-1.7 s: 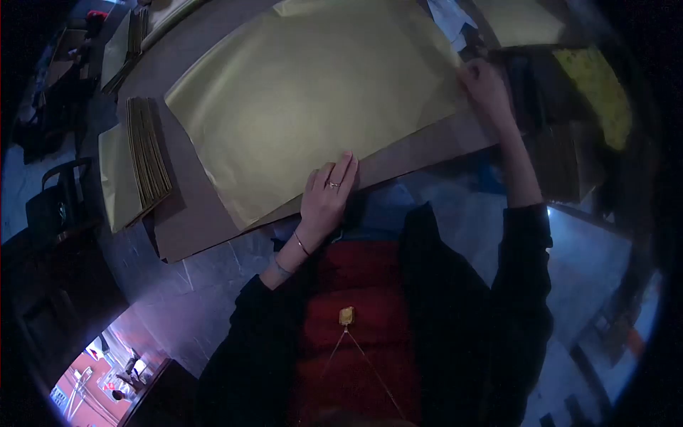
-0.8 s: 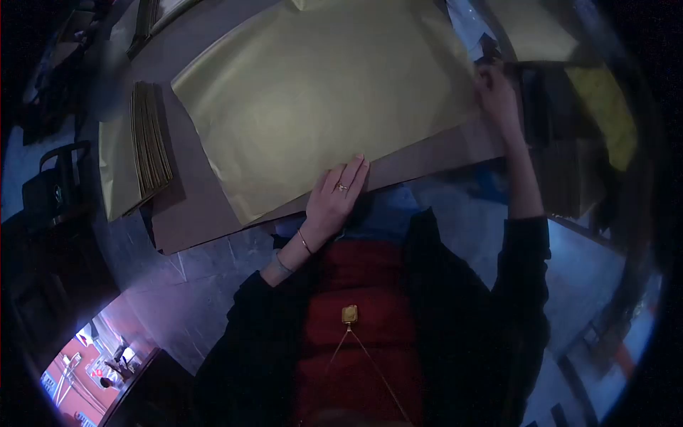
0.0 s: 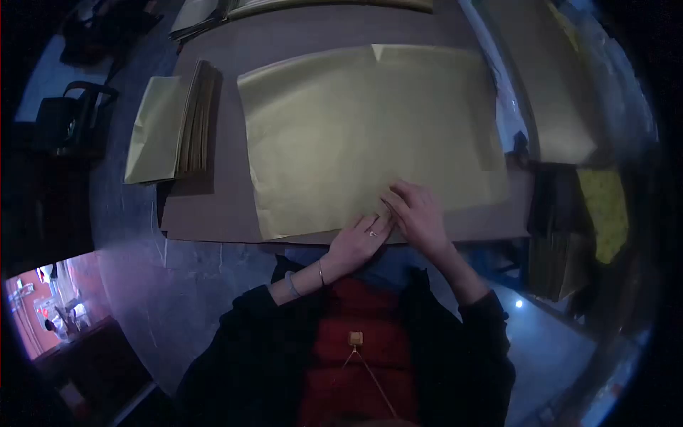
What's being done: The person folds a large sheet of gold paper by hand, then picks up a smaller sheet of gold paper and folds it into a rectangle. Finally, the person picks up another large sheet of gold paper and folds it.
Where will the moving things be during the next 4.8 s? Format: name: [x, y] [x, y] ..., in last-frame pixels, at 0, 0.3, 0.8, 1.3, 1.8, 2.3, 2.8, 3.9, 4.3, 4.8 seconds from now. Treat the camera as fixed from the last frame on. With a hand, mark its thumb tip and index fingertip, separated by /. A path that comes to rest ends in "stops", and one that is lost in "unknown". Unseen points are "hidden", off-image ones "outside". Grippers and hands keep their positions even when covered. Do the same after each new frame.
large gold paper sheet: [368, 137] [354, 138] [353, 139] [344, 140] [345, 145] [344, 143] [361, 134] [388, 139] [372, 132] [373, 130]
right hand: [397, 207]/[392, 195] [386, 197]/[379, 184] [359, 77]/[357, 58] [359, 67]/[357, 48] [361, 67]/[357, 48] [361, 69]/[357, 50] [382, 112]/[380, 87] [486, 208]/[498, 190] [392, 228]/[395, 209] [383, 178]/[380, 164]

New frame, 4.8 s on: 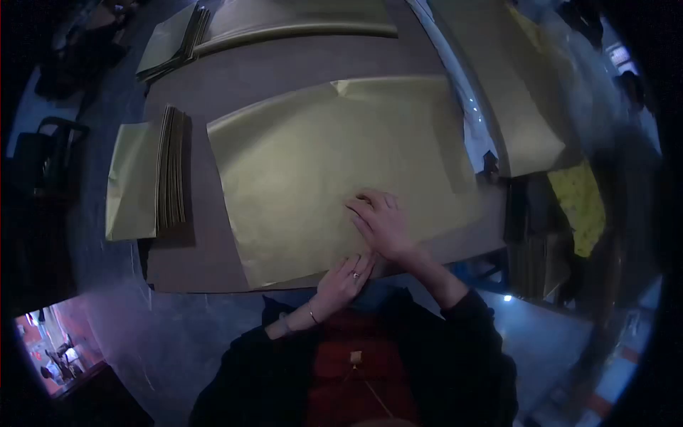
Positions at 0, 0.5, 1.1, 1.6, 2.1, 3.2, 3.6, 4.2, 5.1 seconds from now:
large gold paper sheet: [347, 171] [330, 175] [350, 171] [363, 167] [354, 173] [317, 194] [320, 185] [340, 179] [343, 174]
left hand: [358, 277]/[370, 258] [362, 278]/[370, 259] [365, 263]/[370, 244] [354, 109]/[343, 100] [340, 110]/[332, 93] [253, 120]/[258, 109] [257, 122]/[256, 115] [264, 122]/[246, 109] [266, 124]/[245, 105]
right hand: [360, 219]/[356, 205] [374, 248]/[368, 235] [379, 253]/[369, 237] [380, 253]/[369, 236] [379, 254]/[365, 237] [378, 247]/[365, 234] stops

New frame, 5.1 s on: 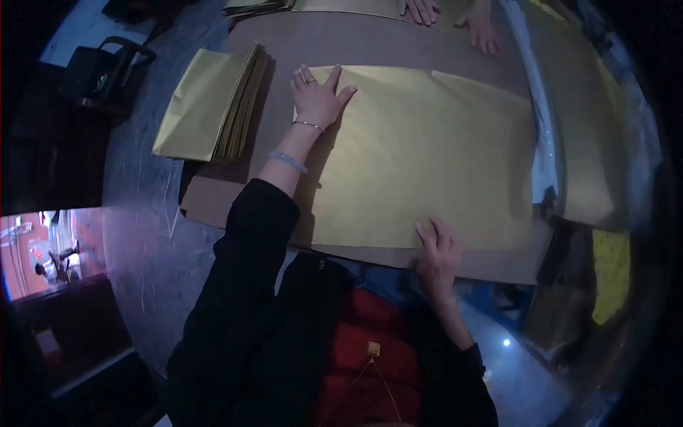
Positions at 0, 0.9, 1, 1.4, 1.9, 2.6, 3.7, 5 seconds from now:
large gold paper sheet: [416, 160] [418, 166] [414, 165] [418, 164] [412, 161] [416, 165] [411, 185] outside
right hand: [429, 245]/[423, 227] [392, 89]/[396, 70] [409, 87]/[413, 69] unknown

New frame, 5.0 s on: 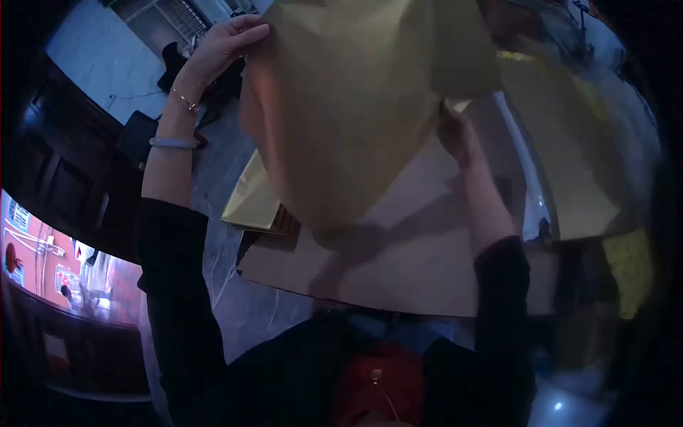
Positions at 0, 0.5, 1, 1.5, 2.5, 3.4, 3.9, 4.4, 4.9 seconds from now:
large gold paper sheet: [357, 101] [433, 48] [407, 244] [403, 236] [408, 187] [410, 197] [417, 194] [410, 212] [407, 220]
left hand: [265, 30]/[276, 25] [287, 89]/[291, 82] [330, 246]/[338, 232] [330, 254]/[337, 231] [346, 243]/[337, 242] [341, 260]/[335, 260] [331, 229]/[329, 227] [327, 195]/[330, 183] [377, 314]/[391, 292]
right hand: [452, 96]/[445, 88] [534, 110]/[529, 82] [477, 306]/[465, 283] [484, 291]/[475, 280] [477, 175]/[481, 185] [481, 185]/[483, 191] [498, 230]/[499, 222] [468, 283]/[465, 276] [447, 298]/[438, 284]

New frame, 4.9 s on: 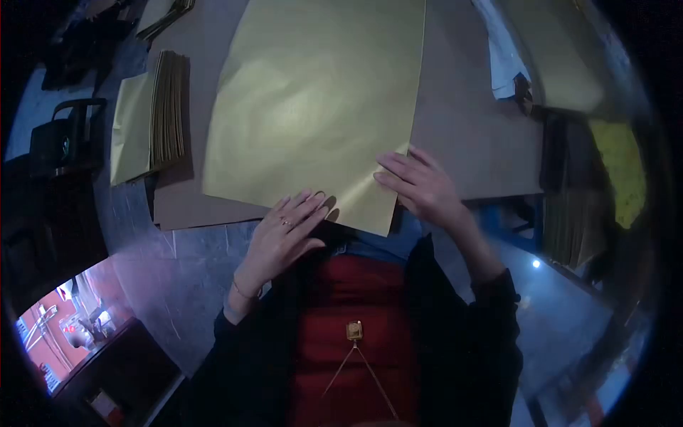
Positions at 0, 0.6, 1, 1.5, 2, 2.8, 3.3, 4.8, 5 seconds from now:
large gold paper sheet: [315, 96] [319, 119] [315, 115] [319, 124] [314, 123] [314, 119] [313, 123] [315, 114] [314, 105]
left hand: [309, 233]/[316, 202] [321, 205]/[318, 197] [324, 208]/[320, 197] [317, 202]/[315, 197] [319, 201]/[315, 196] [319, 202]/[317, 195] [320, 205]/[320, 196] [317, 199]/[316, 194] [315, 195]/[315, 192]
right hand: [399, 189]/[381, 174] [391, 192]/[385, 175] [390, 173]/[388, 168] [389, 167]/[388, 162] [388, 183]/[390, 156] [389, 197]/[393, 185] [386, 196]/[385, 190] [381, 198]/[388, 187] [382, 189]/[385, 182]

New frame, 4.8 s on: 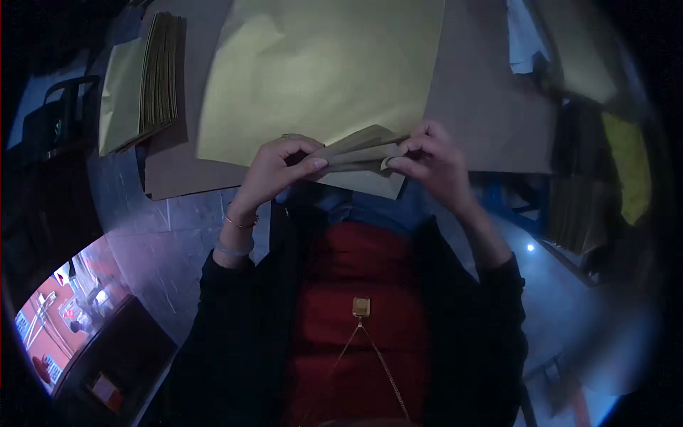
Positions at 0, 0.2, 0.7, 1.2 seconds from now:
large gold paper sheet: [323, 69] [324, 60] [321, 49] [319, 35]
left hand: [322, 162]/[321, 157] [320, 157]/[319, 155] [311, 161]/[309, 156] [319, 176]/[310, 169]
right hand: [394, 163]/[402, 152] [396, 154]/[399, 146] [439, 151]/[424, 141] [403, 143]/[424, 119]

